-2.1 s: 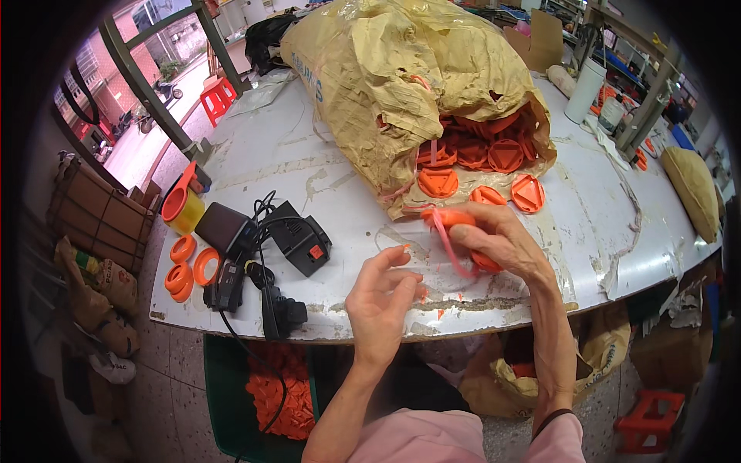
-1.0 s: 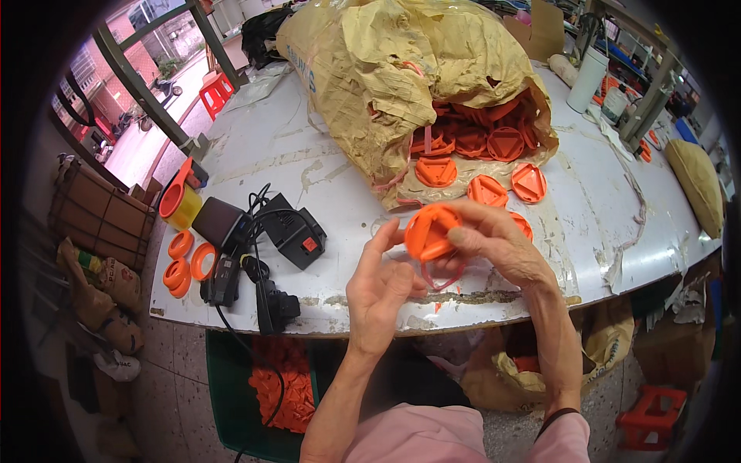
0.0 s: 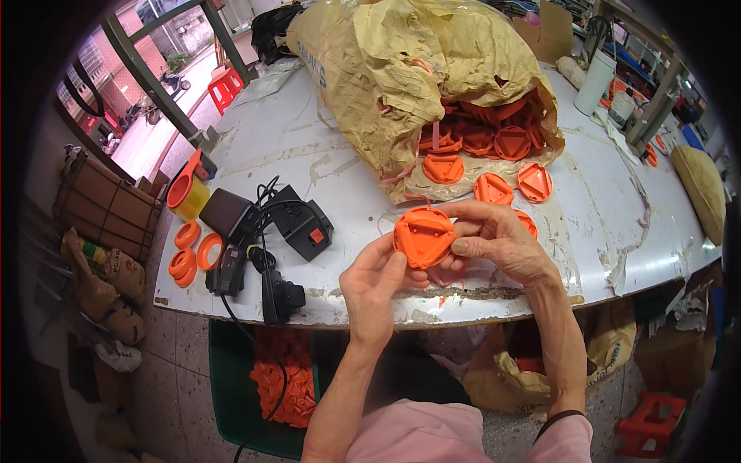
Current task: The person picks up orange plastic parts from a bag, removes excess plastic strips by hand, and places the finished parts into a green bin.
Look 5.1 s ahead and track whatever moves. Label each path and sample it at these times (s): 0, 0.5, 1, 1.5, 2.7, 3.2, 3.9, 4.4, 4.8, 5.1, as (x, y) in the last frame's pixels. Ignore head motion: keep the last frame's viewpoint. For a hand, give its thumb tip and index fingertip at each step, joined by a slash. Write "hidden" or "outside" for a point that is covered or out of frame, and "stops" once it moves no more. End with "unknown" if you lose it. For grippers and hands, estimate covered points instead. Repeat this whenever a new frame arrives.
orange plastic disc: (424, 237) (426, 237) (426, 236) (422, 238) (391, 360) (307, 392) hidden hidden hidden hidden
left hand: (401, 252)/(402, 232) (407, 258)/(408, 237) (410, 259)/(407, 237) (411, 261)/(392, 224) (407, 372)/(380, 327) (317, 389)/(308, 389) (322, 403)/(325, 406) (315, 375)/(313, 373) (356, 389)/(355, 364) (418, 366)/(427, 339)
right hand: (452, 246)/(432, 214) (454, 239)/(435, 214) (453, 237)/(436, 215) (450, 244)/(431, 218) (467, 284)/(444, 258) (499, 239)/(481, 207) (537, 212)/(519, 182) (502, 224)/(494, 194) (454, 184)/(451, 172) (459, 178)/(459, 158)

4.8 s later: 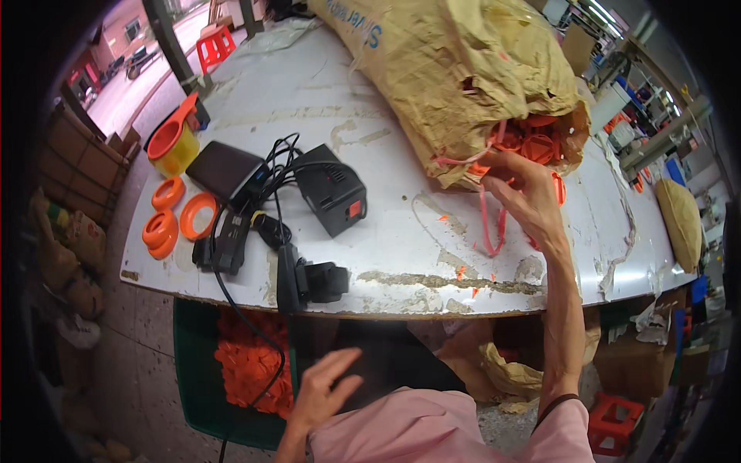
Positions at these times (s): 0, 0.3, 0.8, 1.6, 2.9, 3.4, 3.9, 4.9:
orange plastic disc: (478, 170) (478, 161) (478, 181) (487, 219) (479, 220) (473, 226) (473, 226) (274, 361)
left hand: (358, 381)/(356, 354) (448, 358)/(463, 330) (474, 275)/(485, 226) (464, 244)/(454, 209) (461, 245)/(452, 214) (459, 247)/(453, 218) (459, 243)/(449, 210) (285, 363)/(268, 352)
right hand: (490, 178)/(486, 165) (488, 172)/(490, 153) (481, 195)/(482, 182) (493, 228)/(475, 195) (495, 246)/(478, 187) (505, 221)/(484, 187) (506, 209)/(484, 192) (515, 185)/(516, 165)

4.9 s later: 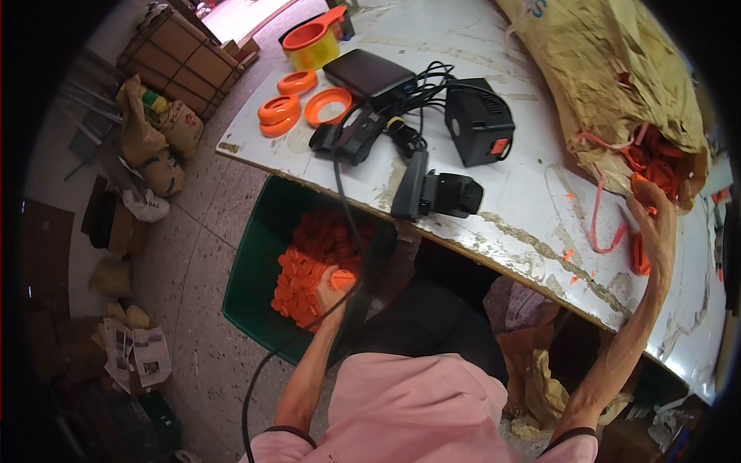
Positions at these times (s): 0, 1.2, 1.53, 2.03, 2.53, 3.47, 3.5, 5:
orange plastic disc: (641, 189) (625, 179) (600, 153) (591, 147) (612, 194) (579, 226) (579, 225) (570, 238)
left hand: (352, 285)/(339, 269) (552, 291)/(578, 265) (569, 243)/(580, 215) (569, 246)/(578, 219) (574, 230)/(572, 192) (567, 227)/(568, 192) (566, 226)/(568, 192) (565, 265)/(591, 211)
right hand: (633, 203)/(637, 186) (618, 197)/(630, 187) (619, 197)/(629, 186) (604, 164)/(614, 141) (643, 191)/(635, 173) (608, 235)/(599, 202) (609, 235)/(599, 202) (630, 213)/(627, 193)

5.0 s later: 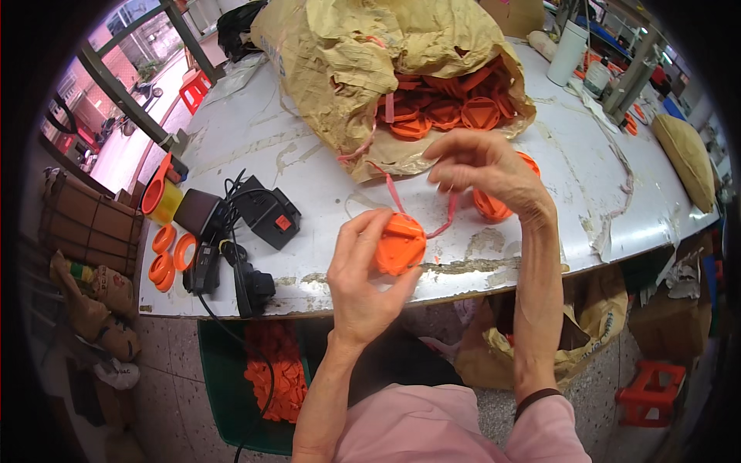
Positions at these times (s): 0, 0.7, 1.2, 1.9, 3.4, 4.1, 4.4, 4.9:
orange plastic disc: (397, 244) (323, 371) (307, 393) hidden hidden hidden hidden hidden
orange plastic disc: (492, 204) (501, 196) (492, 192) (384, 227) (376, 233) stops
left hand: (408, 269)/(391, 212) (337, 384)/(313, 357) (314, 392)/(297, 390) (366, 377)/(363, 352) (389, 254)/(351, 213) (395, 257)/(356, 209) stops
right hand: (441, 180)/(432, 162) (496, 184)/(499, 157) (495, 201)/(497, 169) (426, 175)/(381, 190) (408, 211)/(375, 201) (406, 221)/(387, 195) (406, 220)/(387, 196) (405, 215)/(389, 195)

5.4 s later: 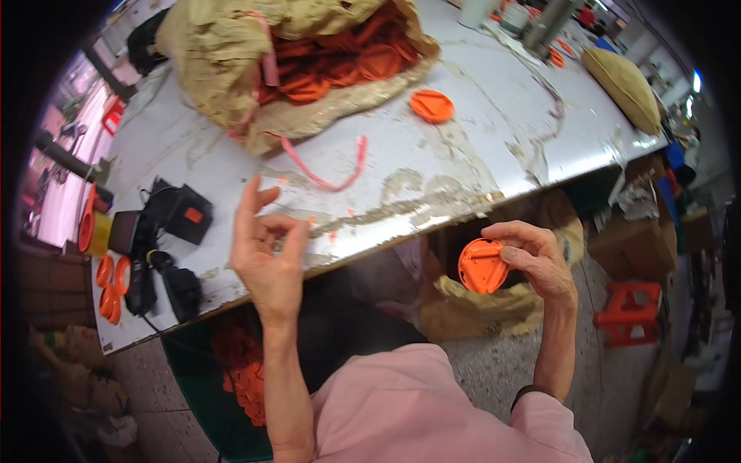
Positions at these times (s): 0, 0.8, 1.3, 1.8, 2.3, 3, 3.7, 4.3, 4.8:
orange plastic disc: (431, 106) (431, 106) (421, 110) (308, 210) (290, 196) (296, 193) (297, 200) (299, 201) (303, 225)
left hand: (304, 222)/(257, 177) (305, 226)/(274, 184) (311, 226)/(285, 185) (305, 214)/(279, 187) (289, 206)/(282, 189) (310, 220)/(262, 183) (321, 224)/(268, 184) (323, 227)/(267, 182) (331, 246)/(276, 202)
right hand: (503, 251)/(487, 232) (491, 265)/(485, 261) (423, 120)/(424, 97) (316, 184)/(311, 192) (316, 196)/(309, 193) (319, 175)/(315, 185) (320, 178)/(311, 189) (319, 178)/(307, 182) (323, 193)/(308, 194)

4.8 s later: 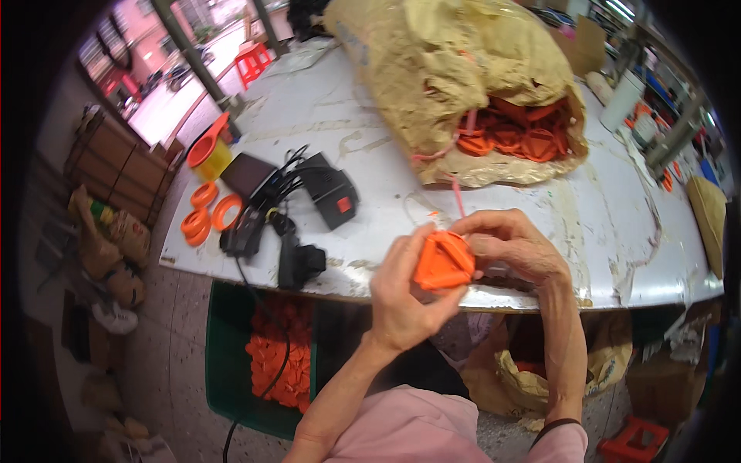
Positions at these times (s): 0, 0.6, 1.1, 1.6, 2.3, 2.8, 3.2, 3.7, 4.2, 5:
orange plastic disc: (443, 260) (302, 350) hidden hidden hidden hidden hidden hidden hidden hidden
orange plastic disc: (475, 144) (475, 144) (475, 144) (475, 144) (472, 145) (491, 159) (491, 159) (491, 159) hidden hidden
bunch of orange plastic discs: (521, 130) (521, 130) (521, 130) (521, 130) (521, 130) (523, 137) (527, 140) (520, 153) (523, 173) (517, 167)
left hand: (456, 289)/(432, 230) (315, 356)/(300, 346) (319, 364)/(301, 356) (343, 360)/(341, 339) (446, 283)/(449, 250) (447, 286)/(454, 254) (450, 289)/(458, 256) (447, 282)/(455, 253) (445, 277)/(452, 249) (440, 273)/(447, 248)
right hand: (472, 243)/(454, 235) (519, 217)/(501, 201) (520, 210)/(509, 191) (529, 157)/(539, 129) (473, 164)/(476, 146) (507, 103)/(519, 97) (475, 87)/(487, 85) (474, 113)/(487, 115) (473, 134)/(480, 119) (531, 127)/(523, 115)

